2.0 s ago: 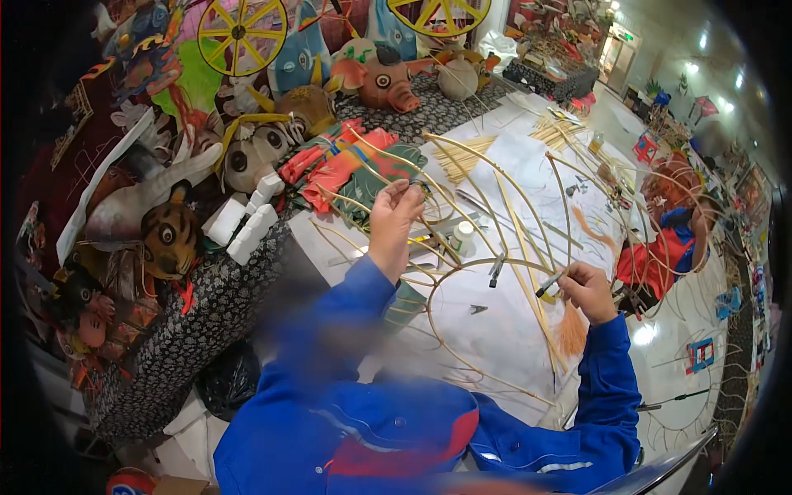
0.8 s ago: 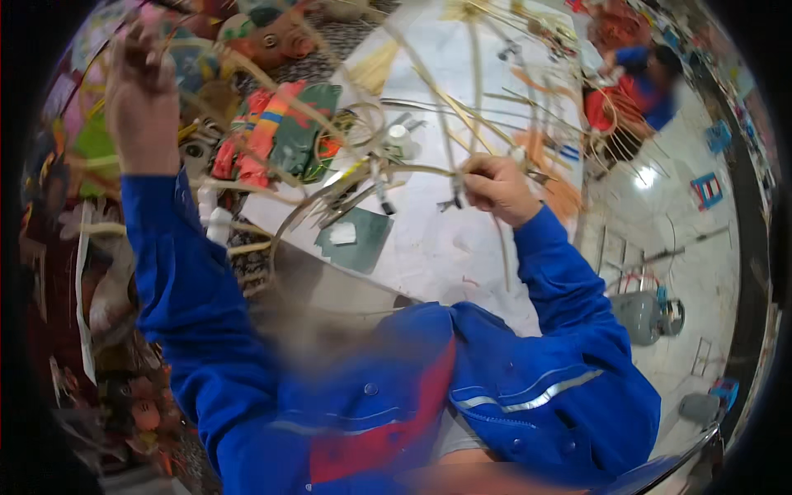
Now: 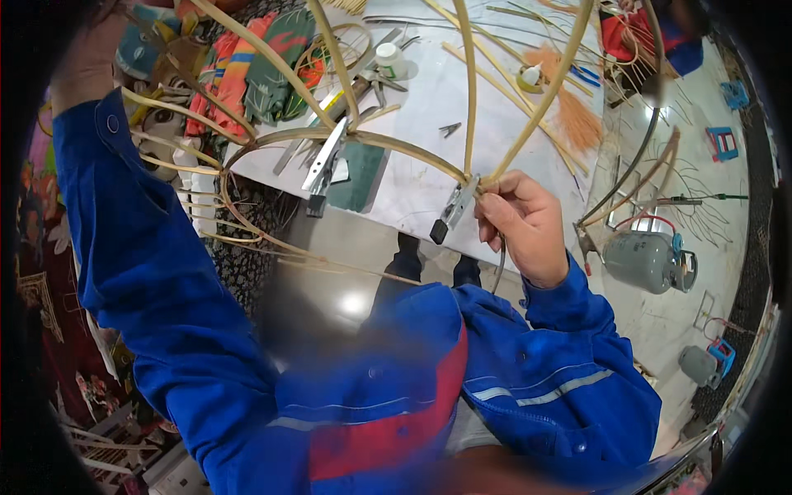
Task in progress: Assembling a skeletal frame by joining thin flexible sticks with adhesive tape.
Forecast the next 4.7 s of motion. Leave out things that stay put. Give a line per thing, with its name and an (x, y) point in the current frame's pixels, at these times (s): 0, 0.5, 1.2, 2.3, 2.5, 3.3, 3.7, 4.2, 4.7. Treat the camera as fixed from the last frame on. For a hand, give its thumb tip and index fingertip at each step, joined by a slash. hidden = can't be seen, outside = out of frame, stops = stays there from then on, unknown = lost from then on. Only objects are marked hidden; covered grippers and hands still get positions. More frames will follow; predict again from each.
curved bamboo stick frame: (377, 124) (278, 157) (223, 190) (280, 134) (280, 137) (278, 136) stops
right hand: (487, 197)/(480, 192) (391, 205)/(389, 202) (306, 252)/(315, 241) (293, 85)/(301, 92) (280, 86)/(287, 93) (262, 70)/(262, 70) (260, 70)/(262, 73) (260, 73)/(265, 73) (261, 77)/(267, 74)

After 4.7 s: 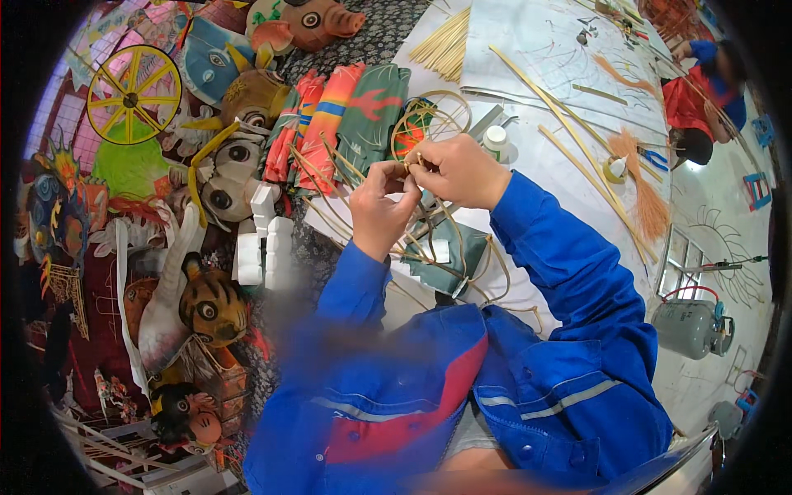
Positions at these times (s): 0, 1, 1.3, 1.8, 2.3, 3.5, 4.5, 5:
curved bamboo stick frame: (427, 235) (421, 240) (418, 240) (416, 239) (413, 240) (409, 236) (399, 243) (399, 247)
left hand: (412, 177)/(403, 171) (402, 178)/(392, 174) (400, 178)/(390, 174) (396, 174)/(388, 171) (392, 173)/(384, 169) (389, 173)/(380, 170) (383, 189)/(376, 184) (386, 193)/(380, 194)
right hand: (417, 171)/(419, 165) (414, 174)/(412, 173) (410, 175)/(409, 176) (407, 170)/(402, 166) (399, 168)/(399, 170) (393, 168)/(398, 169) (387, 174)/(390, 177) (386, 182)/(387, 186)

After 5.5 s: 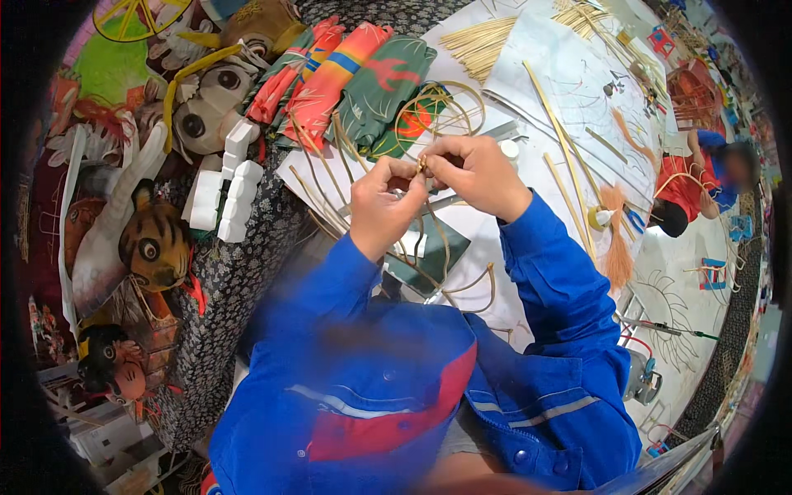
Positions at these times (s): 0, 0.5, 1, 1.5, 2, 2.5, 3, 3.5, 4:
curved bamboo stick frame: (418, 241) (417, 244) (417, 246) (420, 248) (448, 254) (462, 262) (494, 288) (525, 295) (535, 323)
thin binding thread: hidden hidden hidden hidden hidden hidden hidden (588, 291) (607, 297)
left hand: (423, 179)/(416, 176) (415, 176)/(412, 172) (417, 179)/(415, 174) (424, 175)/(421, 169) (419, 180)/(428, 174) (412, 160)/(416, 151) (474, 235)/(477, 222) (529, 245)/(526, 232) (564, 271)/(565, 264)
right hand: (432, 165)/(427, 164) (430, 189)/(423, 171) (431, 187)/(425, 173) (427, 167)/(437, 165) (428, 180)/(439, 175) (592, 290)/(587, 293) (588, 292)/(585, 296) (586, 293)/(584, 296) (608, 306)/(608, 307)

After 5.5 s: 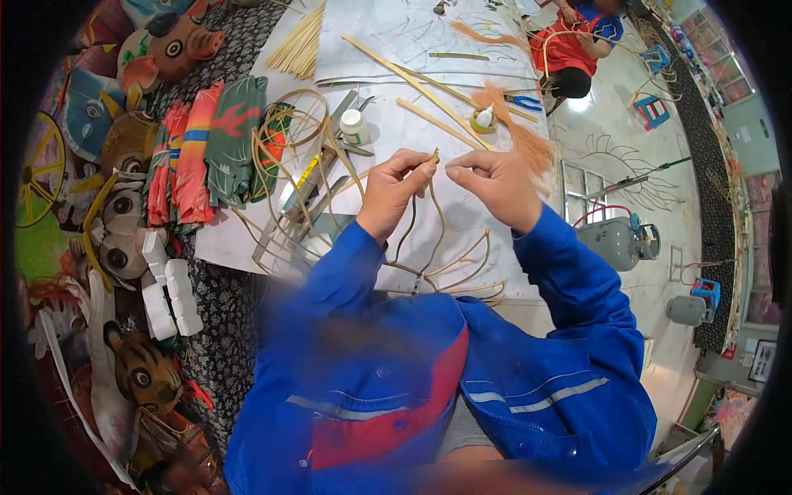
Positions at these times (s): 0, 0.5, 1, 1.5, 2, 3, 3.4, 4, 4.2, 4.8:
curved bamboo stick frame: (396, 241) (398, 242) (400, 246) (397, 252) (409, 255) (417, 273) (409, 257) (380, 256) (389, 258) (392, 263)
thin binding thread: (442, 165) (445, 164) (447, 166) (435, 157) hidden hidden (455, 223) (459, 205) (452, 216) (454, 204)
left hand: (431, 169)/(434, 162) (436, 170)/(438, 166) (437, 169)/(438, 165) (440, 178)/(443, 174) (426, 191)/(429, 188) (441, 214)/(440, 211) (425, 177)/(424, 168) (434, 194)/(432, 189) (451, 203)/(448, 199) (459, 213)/(456, 208)
right hand: (454, 175)/(453, 171) (454, 168)/(456, 172) (459, 175)/(463, 176) (439, 151)/(442, 149) (419, 169)/(424, 164) (436, 173)/(433, 169) (478, 262)/(476, 256) (484, 228)/(485, 232) (455, 245)/(453, 240) (431, 193)/(437, 184)

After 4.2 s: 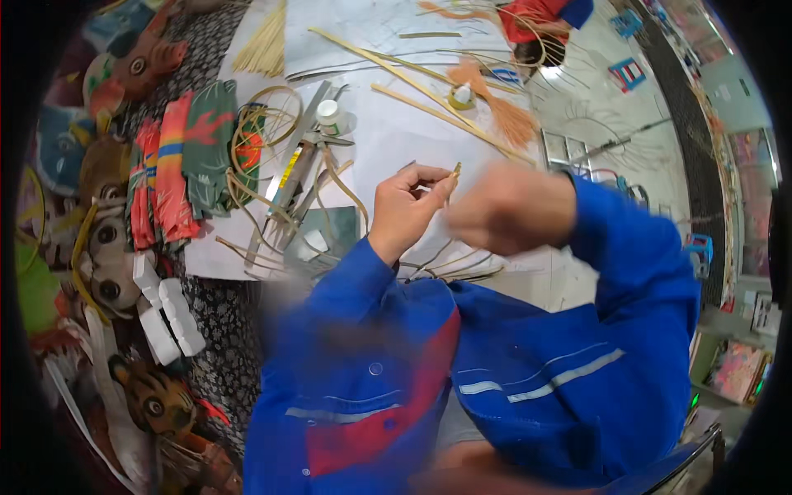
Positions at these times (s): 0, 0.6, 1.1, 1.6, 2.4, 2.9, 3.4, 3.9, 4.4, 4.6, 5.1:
thin binding thread: (450, 198) (451, 185) (451, 175) (441, 185) (433, 192) (432, 170) (435, 181) (410, 188) (398, 184) (392, 192) (387, 188)
left hand: (447, 184)/(444, 180) (457, 194)/(453, 189) (426, 173)/(425, 165) (422, 181)/(420, 168) (430, 184)/(423, 178) (428, 184)/(423, 175) (425, 186)/(421, 172) (394, 191)/(393, 182) (398, 208)/(398, 204) (396, 216)/(395, 208) (392, 206)/(388, 192)
right hand: (458, 228)/(455, 223) (427, 177)/(432, 166) (482, 191)/(482, 189) (461, 196)/(465, 200) (442, 211)/(451, 210) (440, 168)/(442, 177) (442, 180)/(443, 187) (431, 195)/(427, 195) (408, 175)/(406, 171) (398, 193)/(397, 192) (390, 189)/(386, 189)

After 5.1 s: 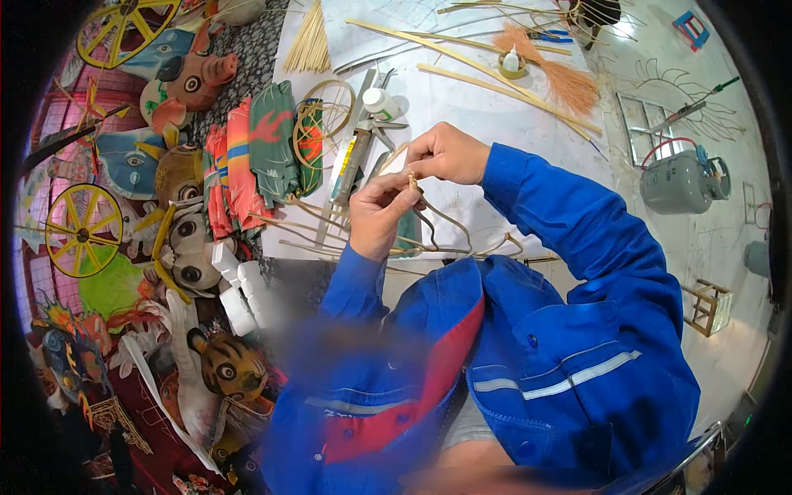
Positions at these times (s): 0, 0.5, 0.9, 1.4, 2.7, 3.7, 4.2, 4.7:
curved bamboo stick frame: (402, 238) (408, 212) (417, 189) (411, 201) (412, 212) (410, 212) (410, 211) (412, 196)
small white glue bottle: (511, 61) (511, 61) (512, 60) (496, 61) (428, 118) (430, 117) (434, 121) (513, 66)
thin binding thread: (408, 174) (412, 151) hidden hidden hidden hidden hidden hidden
left hand: (412, 192)/(411, 178) (394, 161)/(402, 163) (387, 154)/(389, 156) (388, 142)/(391, 145) (403, 127)/(409, 130) (401, 128)/(408, 132) (401, 129)/(406, 133) (390, 143)/(394, 147)
right hand: (410, 176)/(411, 175) (421, 138)/(423, 142) (513, 66)/(523, 65) (492, 68)/(499, 68) (421, 119)/(436, 122) (424, 120)/(438, 119) (430, 121)/(436, 125) (506, 73)/(514, 79)

